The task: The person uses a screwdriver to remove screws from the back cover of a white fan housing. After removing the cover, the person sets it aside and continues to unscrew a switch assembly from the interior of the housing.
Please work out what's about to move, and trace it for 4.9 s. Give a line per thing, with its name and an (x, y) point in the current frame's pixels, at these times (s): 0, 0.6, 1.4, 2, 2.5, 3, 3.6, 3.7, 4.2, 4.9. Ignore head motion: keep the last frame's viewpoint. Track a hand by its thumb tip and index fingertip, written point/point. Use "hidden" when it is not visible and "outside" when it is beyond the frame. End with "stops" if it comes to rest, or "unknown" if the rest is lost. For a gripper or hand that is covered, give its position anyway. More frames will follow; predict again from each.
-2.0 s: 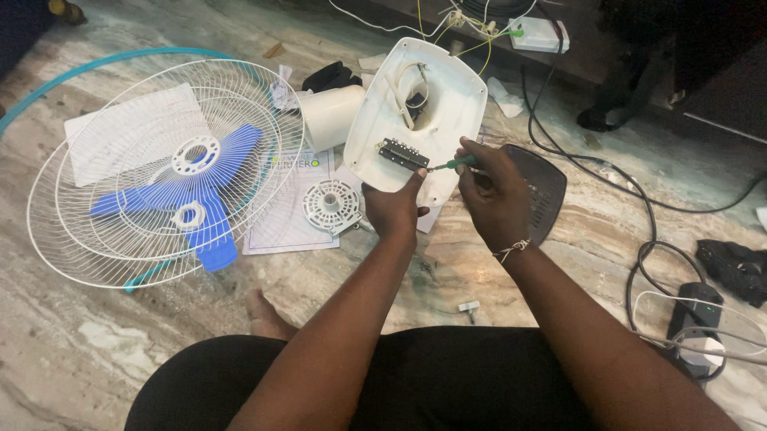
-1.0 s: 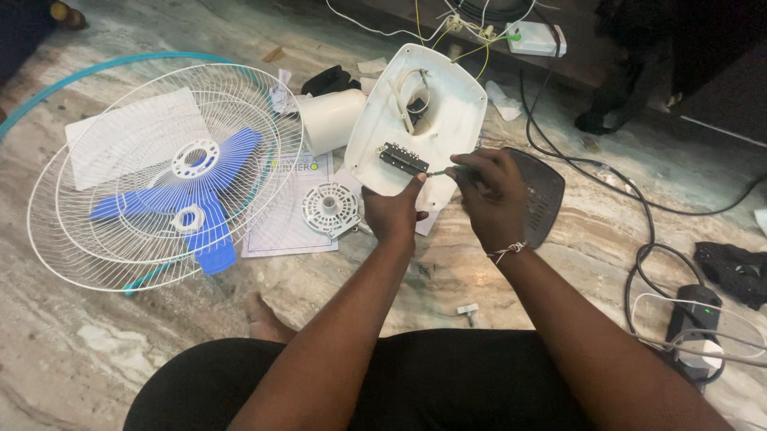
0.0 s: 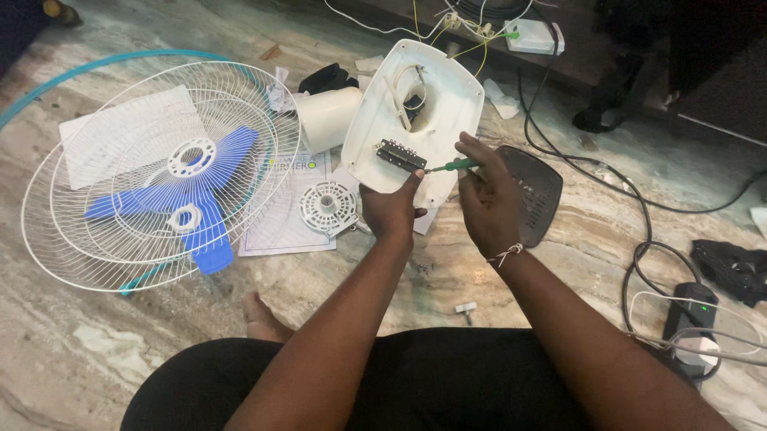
white plastic fan base housing: (413, 123) (415, 123) (417, 124) (422, 121) (425, 123) (424, 128) (424, 134) (424, 137) (426, 155) (393, 148)
green-handled screwdriver: (455, 165) (454, 169) (494, 159) (451, 182) (452, 185) (470, 181) (470, 222) (470, 231) (455, 243) (542, 198)
small metal screw: hidden hidden hidden (429, 176) (431, 178) (435, 180) (458, 251) (460, 257) hidden hidden
left hand: (422, 173)/(384, 171) (423, 173)/(386, 172) (423, 174)/(386, 171) (426, 176)/(388, 174) (427, 178)/(391, 178) (426, 178)/(389, 177) (424, 183)/(388, 181) (424, 187)/(390, 183) (421, 201)/(386, 190) (385, 195)/(377, 198)
right hand: (459, 175)/(459, 147) (446, 176)/(452, 152) (480, 160)/(484, 137) (428, 180)/(439, 175) (432, 183)/(440, 177) (445, 185)/(441, 183) (457, 250)/(455, 246) (461, 255)/(459, 254) (448, 264)/(443, 260) (535, 217)/(511, 205)

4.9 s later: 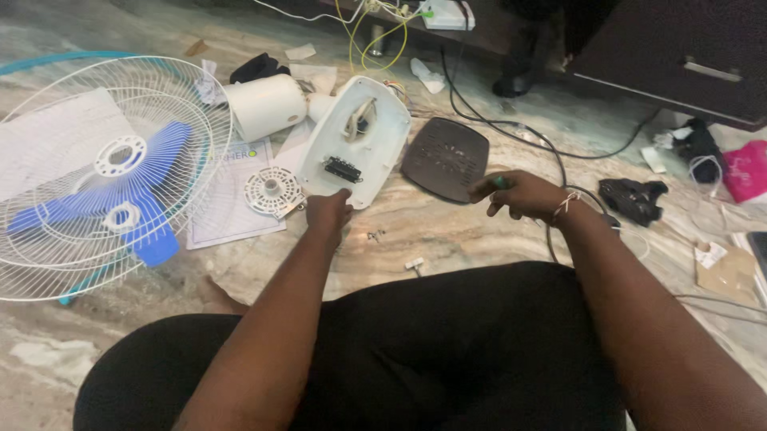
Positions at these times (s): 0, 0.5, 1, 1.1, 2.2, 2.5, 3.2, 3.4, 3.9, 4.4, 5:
white plastic fan base housing: (356, 142) (402, 153) stops
green-handled screwdriver: (500, 183) (524, 166) (531, 208) (533, 218) (516, 286) (499, 318) (486, 240) (483, 242) (469, 249) (455, 249) (445, 218)
small white rectangular part with metal stem: (415, 265) (415, 265) (415, 265) (415, 265) (415, 265) (415, 265) (415, 265) (415, 265) (415, 265) (460, 259) (449, 261)
left hand: (351, 190)/(343, 194) (350, 161)/(350, 168) (385, 225)/(378, 222) (388, 229)/(381, 226) (449, 273)/(456, 273) (425, 232)/(424, 235) (429, 275)/(423, 277) (403, 273)/(392, 273) (405, 267)/(393, 266) (407, 261)/(400, 256) (366, 238)/(350, 243)
right hand: (494, 202)/(471, 192) (513, 181)/(497, 181) (529, 222)/(522, 222) (533, 233)/(526, 234) (516, 303)/(505, 315) (508, 326)/(501, 338) (480, 256)/(477, 258) (485, 262)/(482, 239) (469, 295)/(465, 249) (454, 264)/(452, 256) (439, 230)/(437, 227)

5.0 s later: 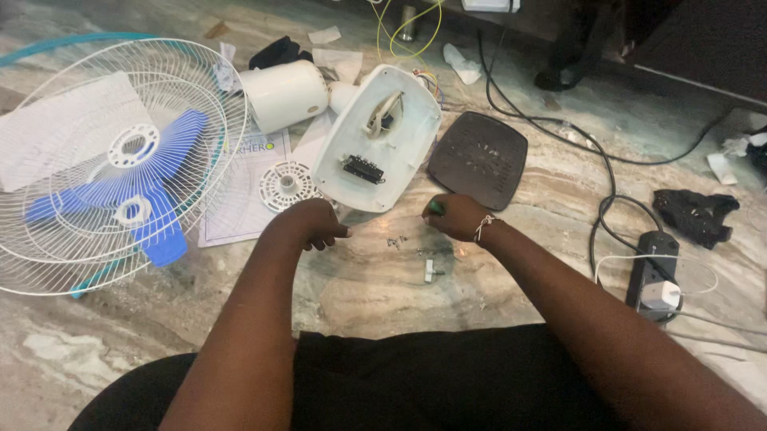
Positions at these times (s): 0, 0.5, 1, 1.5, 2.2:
white plastic fan base housing: (378, 139) (372, 136) (421, 119) (456, 128) (442, 144)
green-handled screwdriver: (435, 207) (420, 202) (431, 171) (458, 163) (492, 153)
left hand: (347, 234)/(330, 241) (318, 150)/(295, 161) (398, 162)/(386, 140) (464, 181)/(462, 124) (468, 164)/(436, 136)
right hand: (429, 221)/(428, 217) (409, 210)/(412, 206) (412, 180)/(418, 146) (468, 176)/(468, 159) (471, 161)/(466, 153)

